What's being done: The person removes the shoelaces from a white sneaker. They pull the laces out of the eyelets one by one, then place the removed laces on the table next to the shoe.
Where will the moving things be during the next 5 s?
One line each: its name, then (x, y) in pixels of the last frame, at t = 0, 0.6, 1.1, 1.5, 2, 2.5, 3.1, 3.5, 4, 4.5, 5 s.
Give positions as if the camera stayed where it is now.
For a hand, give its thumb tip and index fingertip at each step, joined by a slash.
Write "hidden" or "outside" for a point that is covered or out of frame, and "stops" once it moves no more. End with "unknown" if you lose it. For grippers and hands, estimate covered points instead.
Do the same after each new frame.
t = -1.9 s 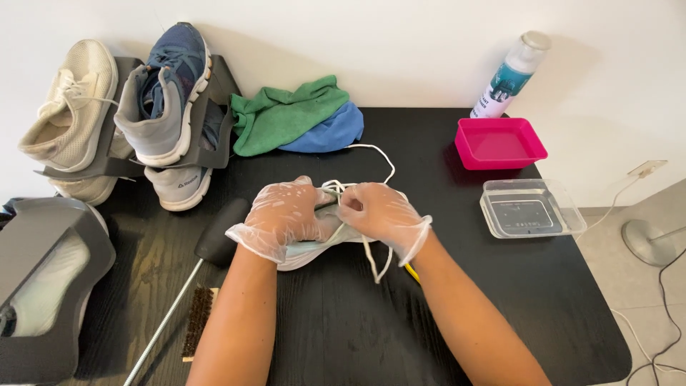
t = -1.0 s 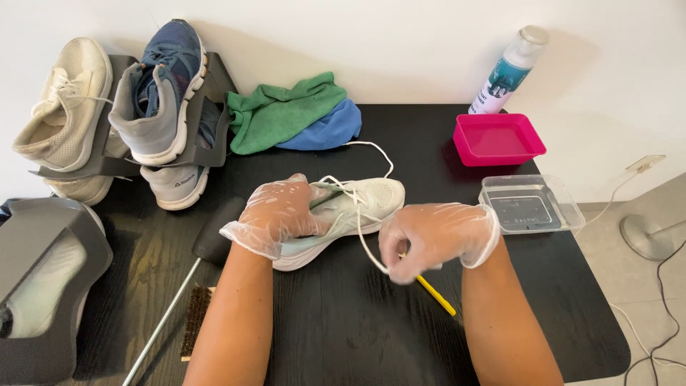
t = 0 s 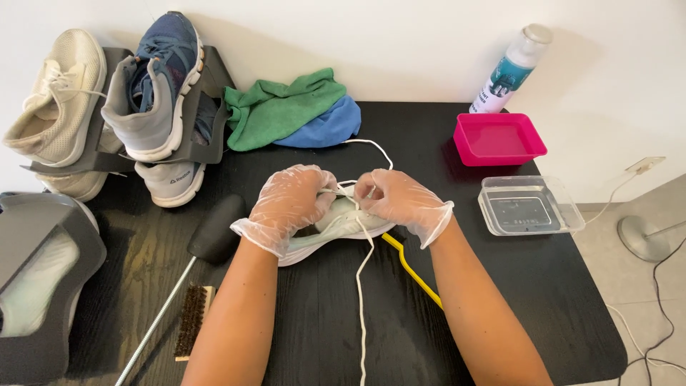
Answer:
white shoelace: (357, 209) (357, 207) (353, 216) (350, 199) (337, 216) (351, 202) (335, 223) (364, 191) (336, 225) (370, 188) (357, 183)
left hand: (331, 198)/(331, 193) (328, 190)/(331, 188) (338, 217)/(332, 204) (325, 211)/(328, 204) (329, 207)/(324, 208) (328, 210)/(321, 213) (326, 211)/(319, 215) stops
right hand: (364, 205)/(358, 198) (364, 196)/(355, 190) (360, 201)/(357, 200) (370, 183)/(367, 183) (348, 215)/(339, 211) (376, 176)/(373, 175) (348, 212)/(338, 215) (408, 160)/(392, 159) (347, 215)/(339, 213) (407, 163)/(395, 151) (352, 216)/(352, 213)

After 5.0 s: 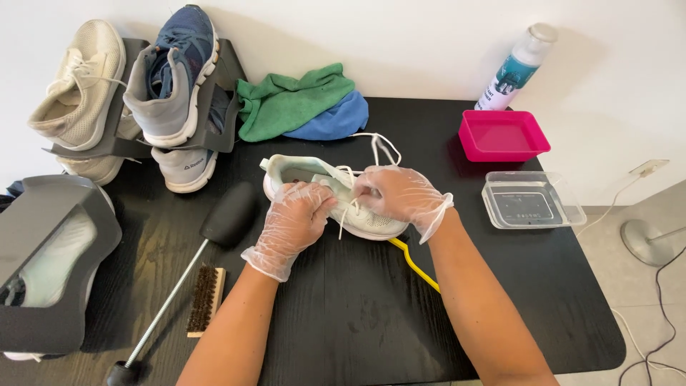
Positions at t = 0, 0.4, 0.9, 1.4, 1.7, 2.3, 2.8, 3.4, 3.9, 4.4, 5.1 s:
white sneaker with pale mint lining: (342, 199) (340, 199) (334, 202) (337, 208) (338, 200) (335, 204) (336, 203) (336, 203) (331, 208) (338, 202) (335, 201)
white shoelace: (364, 172) (363, 170) (366, 155) (382, 155) (369, 157) (361, 162) (353, 172) (348, 179) (348, 166) (350, 210) (348, 215)
left hand: (334, 200)/(327, 205) (335, 199)/(328, 205) (342, 205)/(330, 209) (332, 193)/(332, 177) (333, 170)/(328, 173) (334, 173)/(328, 176) stops
right hand: (359, 204)/(359, 201) (381, 172)/(384, 173) (343, 186)/(352, 188) (351, 190)/(355, 194) (353, 191)/(367, 191) (357, 199)/(356, 197) (358, 183)/(373, 177) (357, 221)/(369, 231) (335, 186)/(350, 187) (361, 234)/(365, 233) (368, 174)/(358, 178)

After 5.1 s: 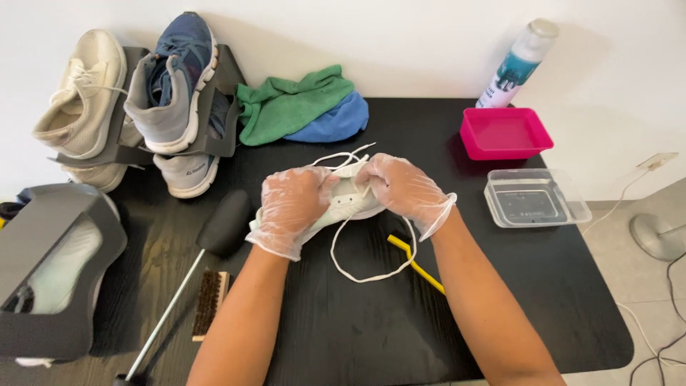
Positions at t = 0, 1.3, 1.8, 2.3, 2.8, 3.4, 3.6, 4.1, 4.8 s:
white sneaker with pale mint lining: (336, 206) (342, 208) (347, 205) stops
white shoelace: (348, 220) (342, 229) (366, 213) (365, 208) (363, 205) (366, 210) (368, 210) (361, 197) (369, 185)
left hand: (333, 182)/(325, 182) (340, 209)/(339, 191) (342, 205)/(333, 190) (350, 211)/(346, 202) (350, 211)/(342, 202) (353, 213)/(343, 201) stops
right hand: (367, 179)/(357, 183) (354, 203)/(360, 210) (361, 191)/(360, 199) (351, 187)/(357, 184) (359, 180)/(362, 173) (367, 177)/(368, 186) (369, 156)/(368, 173) (354, 193)/(363, 195) (399, 133)/(387, 153)

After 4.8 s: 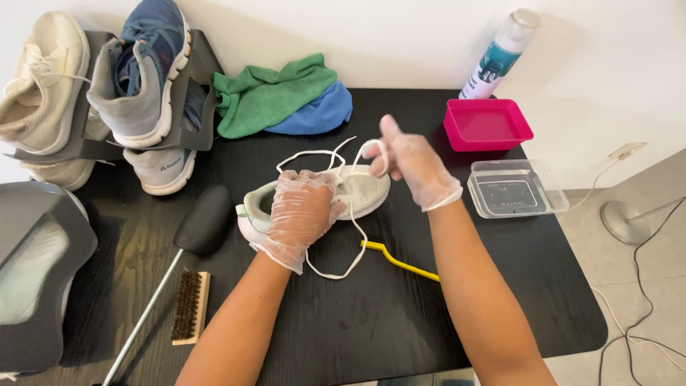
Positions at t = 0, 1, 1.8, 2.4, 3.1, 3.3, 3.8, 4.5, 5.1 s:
white sneaker with pale mint lining: (337, 197) (335, 199) (335, 203) (335, 199) (331, 202) (332, 198) (331, 204) (314, 210) (322, 205)
white shoelace: (354, 177) (357, 170) (346, 198) (345, 195) (407, 104) (388, 75) (357, 145) (393, 146) (394, 149)
left hand: (340, 207)/(328, 195) (340, 208)/(325, 196) (341, 210)/(323, 195) (339, 208)/(328, 195) (342, 202)/(324, 200) (343, 201)/(325, 196) (365, 230)/(333, 185) (359, 226)/(344, 210) (352, 212)/(345, 209)
right hand: (383, 123)/(372, 144) (389, 131)/(395, 133) (344, 197)/(347, 186) (353, 181)/(358, 192) (460, 6)/(443, 63) outside/(427, 5) (380, 121)/(413, 88) (346, 189)/(348, 190) (357, 190)/(357, 189)

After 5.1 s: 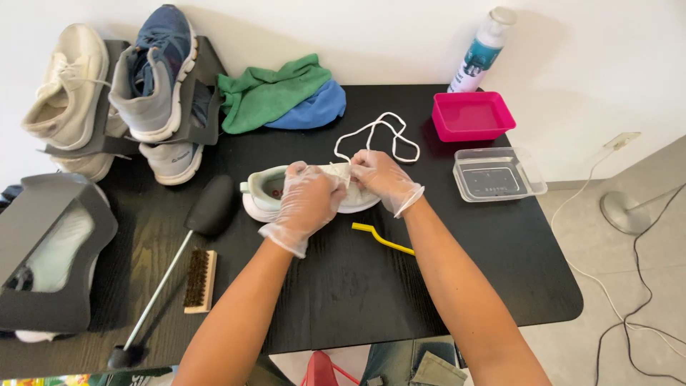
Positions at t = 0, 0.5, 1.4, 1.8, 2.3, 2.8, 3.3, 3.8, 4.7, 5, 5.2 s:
white sneaker with pale mint lining: (316, 190) (317, 186) (320, 193) (328, 186) (317, 210) (298, 227) (313, 228) (316, 235) (321, 246) (315, 233) (319, 234)
left hand: (343, 196)/(337, 194) (347, 209)/(337, 206) (339, 171)/(327, 165) (336, 163)/(329, 166) (310, 187)/(309, 185) (287, 202)/(288, 206) (305, 199)/(301, 202) (302, 259)/(286, 225) (302, 237)/(305, 223) (284, 241)/(287, 222) (287, 241)/(287, 219)
right hand: (347, 175)/(348, 175) (390, 143)/(415, 128) (349, 188)/(353, 187) (370, 175)/(370, 180) (379, 159)/(386, 128) (377, 144)/(376, 138) (375, 138)/(393, 112) (327, 267)/(343, 225) (323, 249)/(333, 222) (333, 267)/(354, 214) (329, 273)/(331, 236)

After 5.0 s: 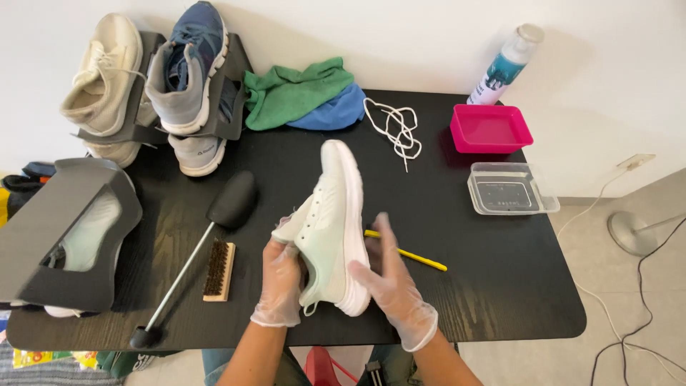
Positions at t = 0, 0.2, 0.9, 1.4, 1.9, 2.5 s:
white sneaker with pale mint lining: (330, 229) (337, 232) (323, 233) (317, 238) (327, 220) (331, 212)
yellow-handled small brush: (408, 254) (408, 254) (408, 254) (418, 245) (466, 235) (490, 236)
left hand: (301, 235)/(305, 217) (305, 235)/(305, 214) (289, 262)/(314, 244) (269, 252)/(291, 242) (291, 236)/(300, 236) (318, 221)/(310, 213)
right hand: (351, 264)/(372, 215) (348, 270)/(348, 234) (323, 317)/(362, 235) (429, 256)/(430, 257) (471, 248)/(458, 275) (492, 253)/(464, 264)

